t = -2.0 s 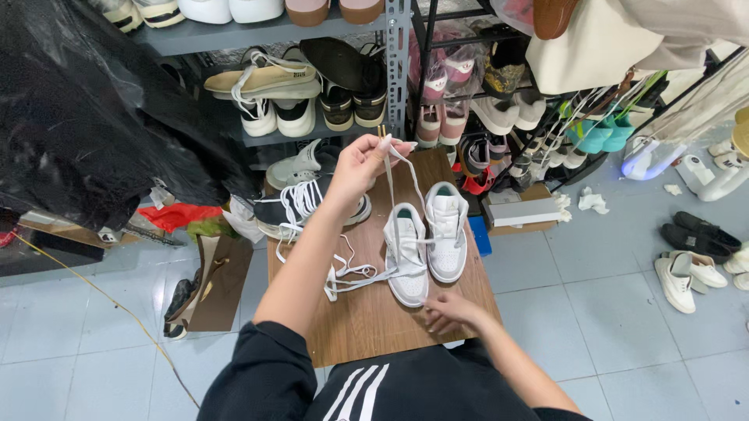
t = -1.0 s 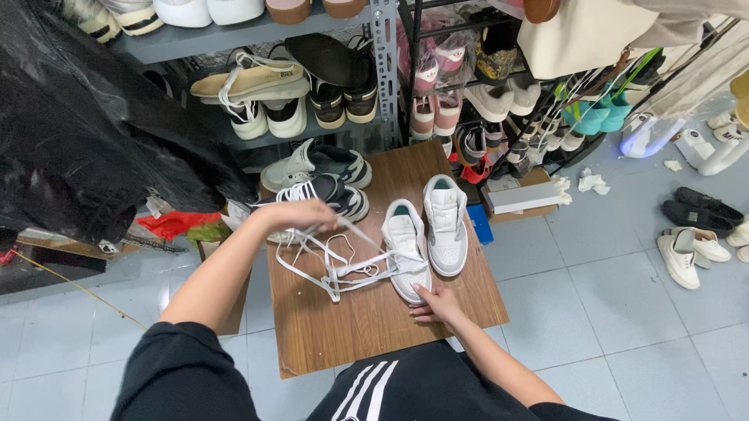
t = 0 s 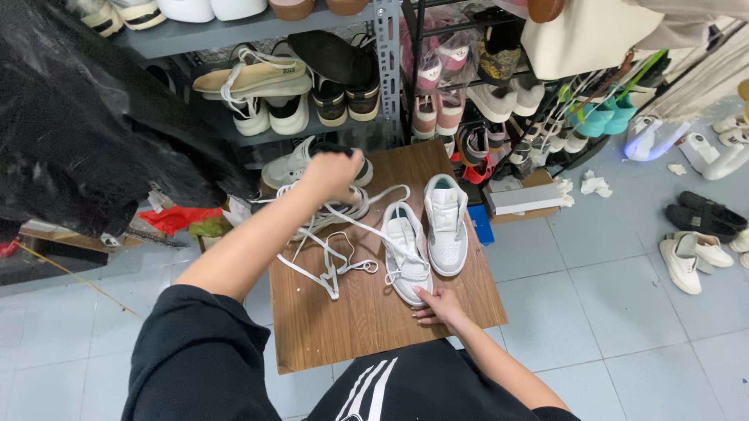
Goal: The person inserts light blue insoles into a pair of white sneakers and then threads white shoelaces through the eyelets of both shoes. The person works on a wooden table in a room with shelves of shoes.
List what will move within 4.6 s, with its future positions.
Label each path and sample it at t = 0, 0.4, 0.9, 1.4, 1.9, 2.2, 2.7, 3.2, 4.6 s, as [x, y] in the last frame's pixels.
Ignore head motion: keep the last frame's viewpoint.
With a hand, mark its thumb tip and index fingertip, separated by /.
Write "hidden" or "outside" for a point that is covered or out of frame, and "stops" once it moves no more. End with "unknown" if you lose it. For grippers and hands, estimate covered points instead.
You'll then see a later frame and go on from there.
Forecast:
white shoelace: [365, 226] [394, 239] [387, 250] [379, 254] [378, 213] [379, 217] [379, 228] [382, 232] [386, 232]
left hand: [355, 204]/[352, 158] [391, 241]/[407, 217] [379, 233]/[376, 229] [389, 245]/[380, 257] [381, 170]/[377, 181] [392, 183]/[379, 178] [404, 270]/[398, 252] [405, 269]/[407, 263] [411, 277]/[398, 256]
right hand: [413, 286]/[417, 298] [413, 285]/[417, 299] [412, 286]/[417, 298] [412, 286]/[418, 298] [411, 284]/[417, 297] [411, 286]/[421, 299] [422, 273]/[421, 263] [409, 287]/[421, 258] [405, 240]/[407, 235]

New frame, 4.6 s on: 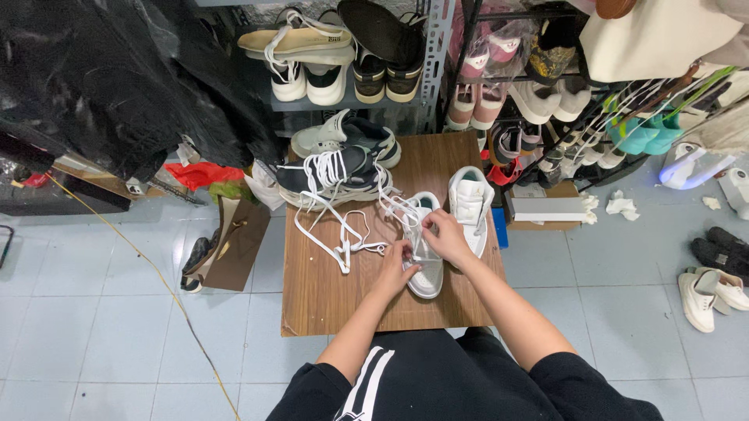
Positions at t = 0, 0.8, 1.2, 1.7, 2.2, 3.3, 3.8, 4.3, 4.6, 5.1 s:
white shoelace: [403, 219] [405, 218] [405, 219] [405, 219] [400, 212] [384, 210] [414, 238] [402, 223] [409, 227] [439, 241]
left hand: [420, 267]/[411, 244] [429, 274]/[421, 249] [429, 274]/[419, 250] [428, 276]/[419, 250] [426, 246]/[431, 238] [419, 222]/[421, 219] [425, 220]/[420, 210] [407, 207]/[394, 202] [333, 193]/[319, 193] [318, 225]/[304, 203]
right hand: [421, 229]/[424, 225] [440, 262]/[443, 260] [443, 264]/[447, 261] [441, 266]/[442, 259] [440, 267]/[449, 259] [431, 257]/[442, 263] [419, 267]/[436, 266] [404, 253]/[407, 250] [490, 247]/[481, 247] [550, 212]/[578, 198]

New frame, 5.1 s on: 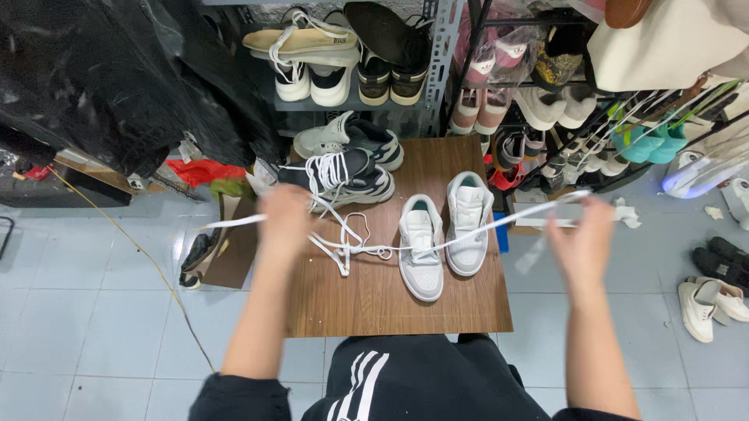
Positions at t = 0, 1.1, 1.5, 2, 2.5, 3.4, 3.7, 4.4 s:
white shoelace: [439, 246] [429, 255] [429, 255] [423, 256] [446, 253] [436, 261] [440, 258] [462, 244]
left hand: [318, 226]/[305, 203] [416, 239]/[402, 213] [431, 270]/[401, 227] [402, 249]/[399, 248] [430, 254]/[434, 248] [385, 248]/[386, 256] [370, 249]/[371, 254] [359, 252]/[358, 261]
right hand: [551, 219]/[580, 206] [407, 213]/[414, 208] [427, 216]/[435, 198] [438, 260]/[447, 254] [469, 248]/[470, 260] [492, 276]/[487, 271] [520, 270]/[513, 276] [607, 250]/[624, 213]

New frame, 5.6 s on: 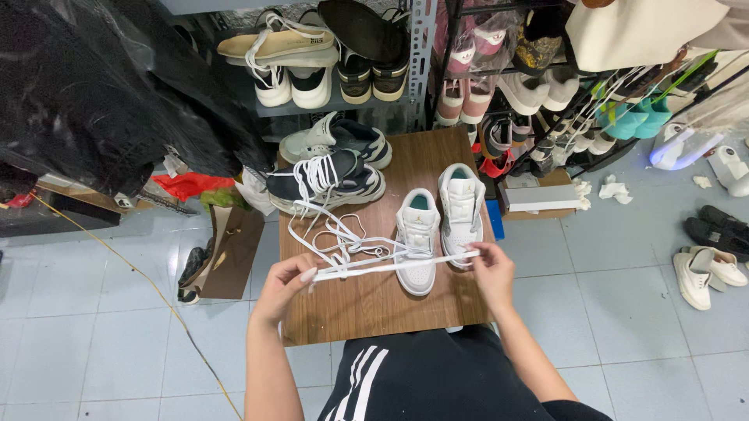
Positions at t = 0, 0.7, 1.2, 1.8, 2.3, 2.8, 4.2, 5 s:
white shoelace: [396, 265] [427, 260] [431, 259] [426, 257] [412, 249] [373, 234] [380, 235] [462, 228]
left hand: [313, 275]/[306, 286] [414, 253]/[418, 245] [424, 250]/[427, 248] [420, 242]/[423, 240] [403, 219]/[405, 218] [264, 181]/[247, 176] [315, 213]/[313, 211] [406, 253]/[405, 226]
right hand: [472, 250]/[471, 244] [440, 246]/[446, 239] [436, 242]/[441, 232] [438, 258]/[429, 234] [444, 248]/[433, 237] [443, 245]/[437, 237] [440, 249]/[435, 238] [510, 185]/[504, 192]

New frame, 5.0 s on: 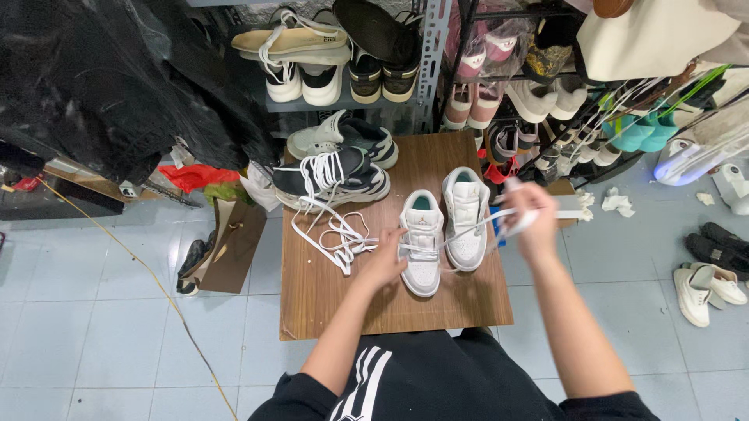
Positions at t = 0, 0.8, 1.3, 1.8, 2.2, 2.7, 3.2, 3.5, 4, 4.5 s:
white shoelace: [465, 232] [366, 232] [401, 235] [379, 299] [384, 293] [388, 292] [385, 289] [383, 288] [416, 258] [494, 237]
left hand: [407, 254]/[407, 227] [306, 210]/[305, 195] [338, 229]/[339, 216] [398, 249]/[400, 236] [406, 249]/[408, 244] [406, 250]/[406, 251] [408, 246]/[408, 244] [409, 242]/[405, 243] [416, 249]/[405, 243] [411, 251]/[402, 242]
right hand: [514, 190]/[508, 197] [433, 259]/[432, 238] [471, 245]/[472, 256] [410, 247]/[408, 244] [426, 253]/[422, 248] [419, 255]/[419, 249] [418, 254]/[415, 249] [417, 255]/[416, 250] [491, 229]/[494, 226] [673, 222]/[718, 204]

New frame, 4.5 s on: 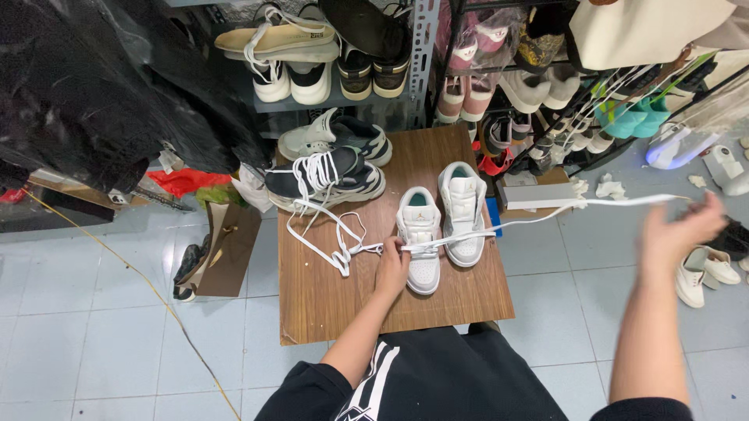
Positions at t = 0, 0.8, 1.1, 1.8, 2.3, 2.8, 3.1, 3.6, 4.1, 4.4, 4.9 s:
white shoelace: [491, 229] [444, 236] [443, 242] [412, 238] [422, 250] [475, 246] [441, 246] [397, 259] [402, 262] [423, 253] [431, 250]
left hand: [409, 247]/[400, 238] [424, 270]/[408, 236] [420, 267]/[406, 236] [369, 222]/[369, 216] [269, 212]/[271, 225] [434, 236]/[440, 237] [379, 231]/[388, 248] [341, 266]/[353, 271] [355, 268]/[356, 284] [404, 253]/[404, 244] [427, 249]/[428, 241]
right hand: [669, 207]/[713, 188] [466, 228]/[468, 222] [463, 248]/[467, 243] [466, 281]/[473, 288] [483, 251]/[491, 260] [518, 241]/[514, 255] [502, 246]/[506, 251] [453, 245]/[452, 238] [443, 241]/[443, 235] [440, 237]/[441, 232] [438, 232]/[438, 222]

